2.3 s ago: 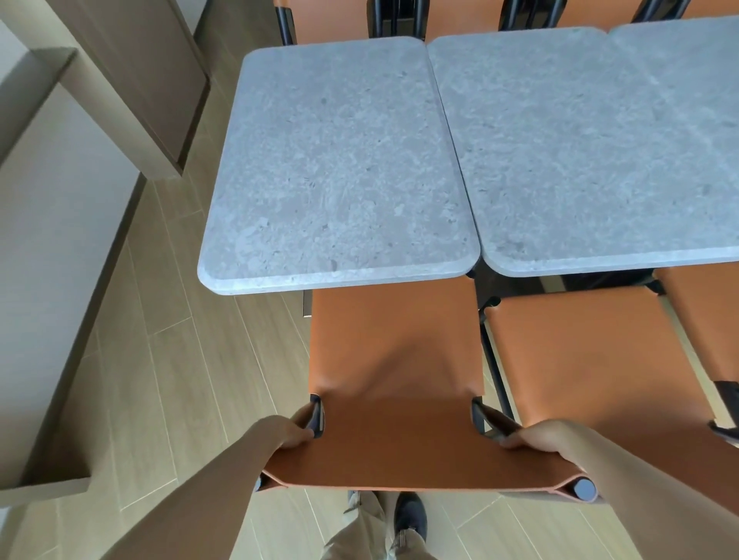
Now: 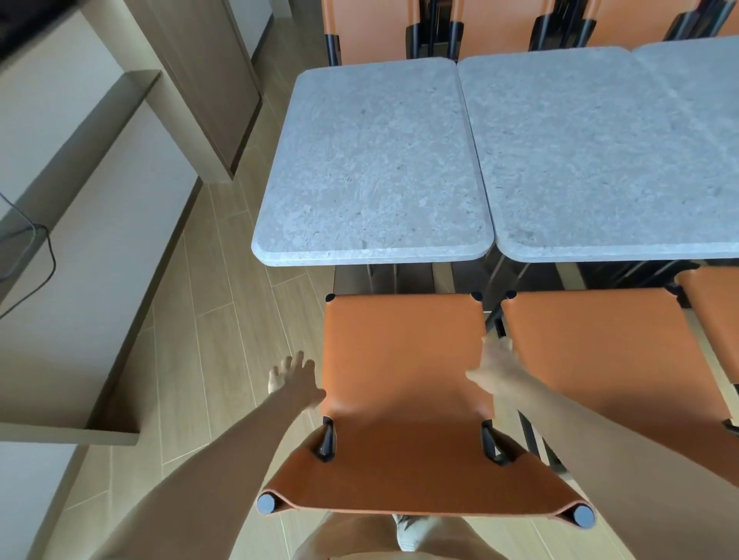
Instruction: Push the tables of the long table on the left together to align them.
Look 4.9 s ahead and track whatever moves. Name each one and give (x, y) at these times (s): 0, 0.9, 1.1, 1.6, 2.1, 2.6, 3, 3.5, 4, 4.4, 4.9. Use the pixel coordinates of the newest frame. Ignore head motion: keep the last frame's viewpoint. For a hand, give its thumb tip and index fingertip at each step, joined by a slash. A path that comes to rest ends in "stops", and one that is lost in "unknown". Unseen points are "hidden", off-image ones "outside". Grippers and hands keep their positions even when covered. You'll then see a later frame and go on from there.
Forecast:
gray stone-top table: (375, 159) (371, 167) (369, 170) (367, 172) (366, 177) (380, 169) stops

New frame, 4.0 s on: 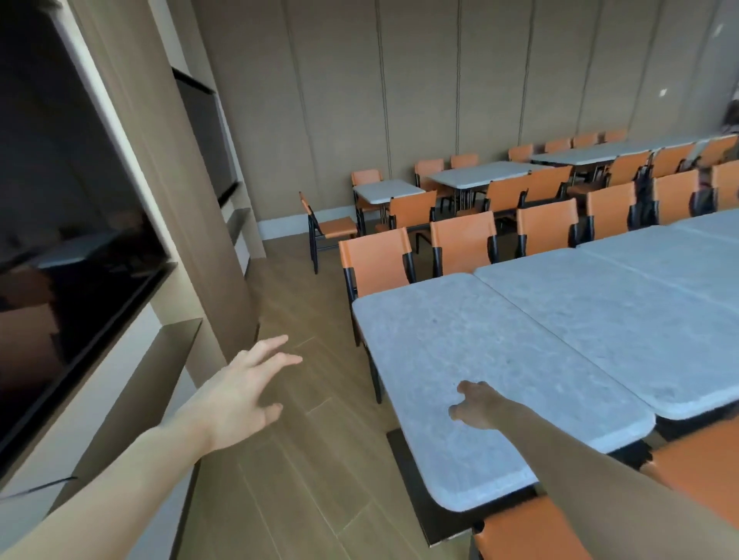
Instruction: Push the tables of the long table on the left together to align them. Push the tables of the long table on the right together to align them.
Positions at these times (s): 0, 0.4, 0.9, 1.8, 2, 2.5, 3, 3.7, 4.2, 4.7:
gray stone-top table: (485, 364) (485, 364) (485, 364) (485, 364) (479, 355) (492, 344) (490, 344) (470, 357) (471, 354) (482, 363)
left hand: (281, 404)/(302, 357) (332, 344)/(343, 328) (344, 328)/(368, 318) (452, 316)/(461, 312) (471, 304)/(480, 302) (476, 312)/(485, 301) (483, 313)/(489, 300) (476, 317)/(483, 304) (478, 317)/(484, 304) (484, 266)/(494, 259)
right hand: (453, 407)/(462, 387) (462, 406)/(479, 399) (402, 407)/(428, 403) (513, 356)/(539, 362) (511, 352)/(541, 364) (512, 345)/(544, 353) (517, 345)/(548, 354) (511, 352)/(541, 360) (513, 350)/(544, 360) (518, 301)/(539, 304)

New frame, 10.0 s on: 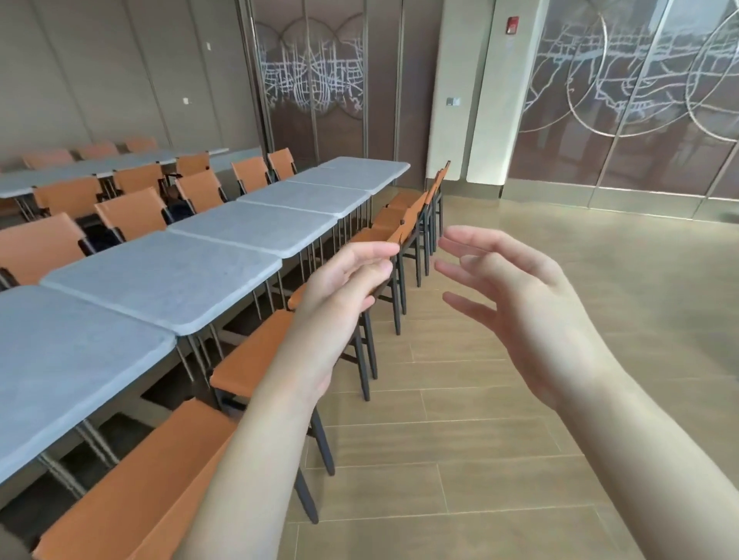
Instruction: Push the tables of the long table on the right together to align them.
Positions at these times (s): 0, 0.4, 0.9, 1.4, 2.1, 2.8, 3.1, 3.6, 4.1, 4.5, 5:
left hand: (385, 260)/(409, 246) (468, 187)/(465, 170) (549, 145)/(553, 138) (540, 143)/(538, 141) (565, 135)/(566, 136) (529, 116)/(527, 114) (521, 111)/(521, 108) (518, 108)/(517, 106) (487, 112)/(487, 111) (469, 110)/(468, 109) (445, 108)/(445, 108)
right hand: (469, 261)/(447, 234) (523, 194)/(510, 182) (587, 145)/(582, 135) (563, 150)/(566, 137) (576, 144)/(578, 136) (537, 113)/(535, 108) (529, 110)/(528, 106) (523, 107)/(521, 104) (493, 108)/(491, 107) (475, 108)/(473, 106) (445, 106)/(444, 105)

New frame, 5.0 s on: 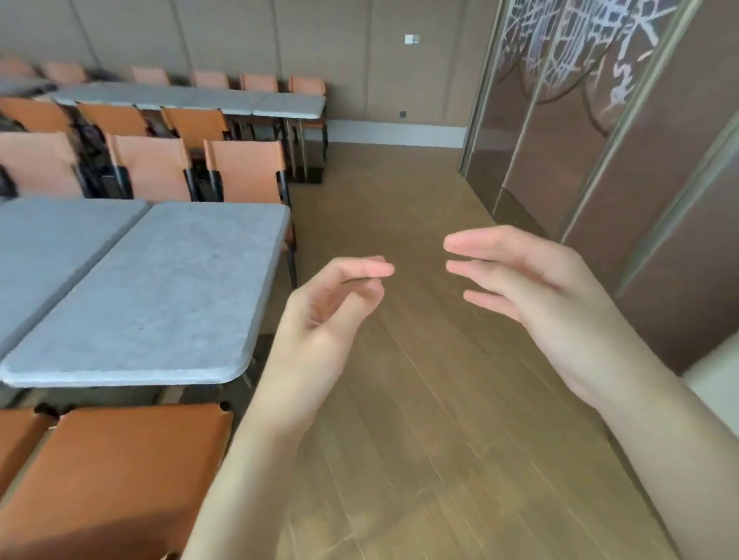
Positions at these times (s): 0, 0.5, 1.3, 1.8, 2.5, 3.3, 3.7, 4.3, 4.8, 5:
left hand: (378, 286)/(397, 279) (320, 171)/(329, 166) (258, 243)/(235, 245) (269, 258)/(243, 258) (272, 273)/(248, 253) (264, 204)/(258, 203) (303, 76)/(294, 77) (290, 46)/(292, 44) (303, 48)/(305, 46) (303, 46)/(306, 45)
right hand: (471, 262)/(446, 237) (337, 154)/(323, 145) (261, 215)/(245, 208) (271, 243)/(250, 241) (267, 238)/(246, 239) (267, 191)/(264, 194) (309, 85)/(304, 80) (299, 50)/(294, 46) (312, 52)/(308, 49) (315, 48)/(311, 47)

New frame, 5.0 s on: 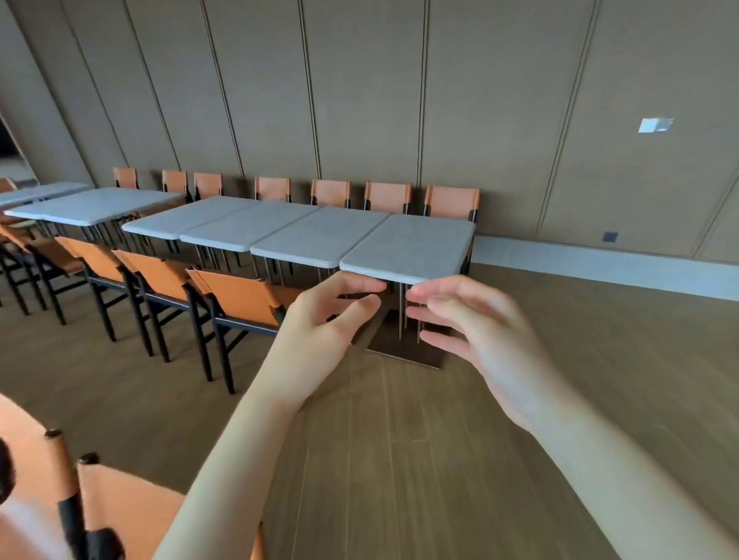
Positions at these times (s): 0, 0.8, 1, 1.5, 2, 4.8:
left hand: (369, 297)/(385, 288) (331, 211)/(339, 212) (340, 210)/(346, 211) (344, 211)/(349, 212) (333, 196)/(337, 193) (336, 260)/(325, 264)
right hand: (435, 303)/(414, 299) (366, 210)/(359, 210) (364, 206)/(358, 207) (358, 195)/(354, 196) (368, 192)/(364, 190) (394, 262)/(400, 266)

